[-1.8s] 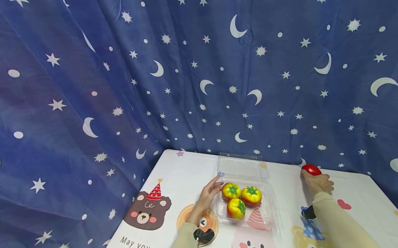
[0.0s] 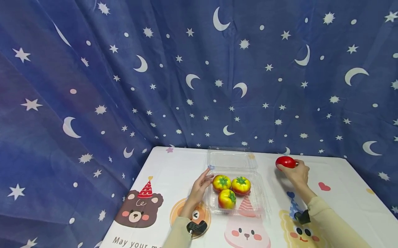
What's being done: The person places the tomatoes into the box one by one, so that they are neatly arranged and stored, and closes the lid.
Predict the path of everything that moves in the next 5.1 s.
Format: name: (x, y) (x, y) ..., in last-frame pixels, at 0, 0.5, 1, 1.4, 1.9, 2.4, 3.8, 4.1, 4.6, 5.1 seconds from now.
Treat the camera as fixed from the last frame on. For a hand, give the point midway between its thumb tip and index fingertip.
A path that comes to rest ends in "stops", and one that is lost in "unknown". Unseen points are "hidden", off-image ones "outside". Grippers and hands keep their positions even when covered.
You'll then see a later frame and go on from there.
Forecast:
red and yellow tomato: (286, 163) (285, 166) (283, 167) (280, 169) (280, 173) (277, 174) (264, 179) (261, 182) (256, 185) (255, 187)
right hand: (288, 163) (287, 165) (284, 166) (280, 168) (280, 172) (277, 173) (261, 176) (259, 178) (254, 184) (252, 186)

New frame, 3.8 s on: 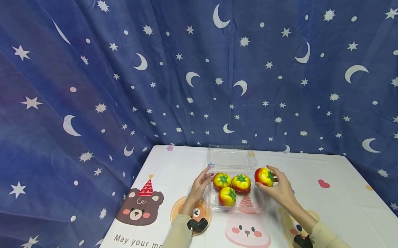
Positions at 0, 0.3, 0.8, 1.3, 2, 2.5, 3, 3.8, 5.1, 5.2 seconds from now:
red and yellow tomato: (264, 177) (261, 179) (257, 182) (255, 185) (253, 190) (252, 193) (251, 194) (250, 196) stops
right hand: (261, 174) (259, 176) (254, 182) (252, 184) (250, 190) (249, 192) (247, 193) (246, 195) stops

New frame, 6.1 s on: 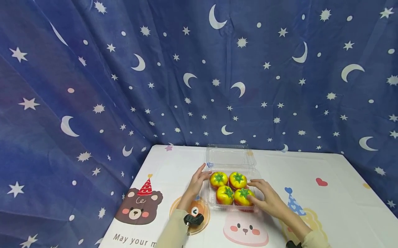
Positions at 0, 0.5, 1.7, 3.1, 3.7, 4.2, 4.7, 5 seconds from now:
clear plastic box's hinged lid: (230, 156) (230, 156) (230, 156) (229, 151) (230, 147) stops
right hand: (246, 190) (257, 179) (254, 155) (254, 153) (255, 151) (256, 150) stops

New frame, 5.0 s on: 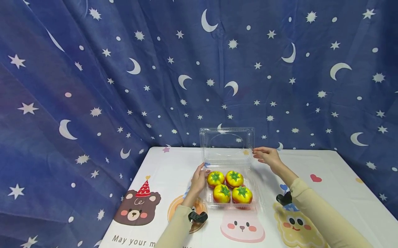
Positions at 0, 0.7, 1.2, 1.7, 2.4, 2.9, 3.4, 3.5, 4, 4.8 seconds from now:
clear plastic box's hinged lid: (227, 145) (229, 149) (230, 153) (231, 158) (231, 162) (232, 165) (232, 168) (232, 169) (232, 171) (232, 173)
right hand: (253, 150) (254, 152) (254, 155) (257, 159) (258, 160) (258, 163) (256, 166) stops

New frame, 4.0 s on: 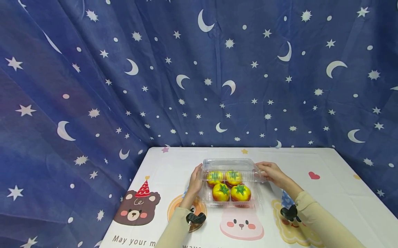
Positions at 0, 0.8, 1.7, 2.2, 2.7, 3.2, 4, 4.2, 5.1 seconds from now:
clear plastic box's hinged lid: (231, 170) (230, 172) (230, 174) (230, 176) (230, 176) (230, 177) stops

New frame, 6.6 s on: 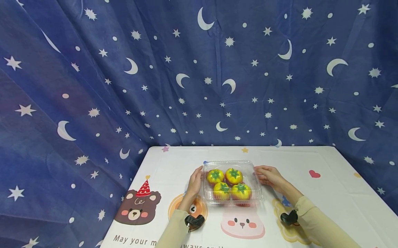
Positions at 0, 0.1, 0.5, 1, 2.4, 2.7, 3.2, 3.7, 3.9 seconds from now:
right hand: (253, 169) (254, 169) (256, 172) (257, 178) (259, 193) (258, 195) (259, 201) stops

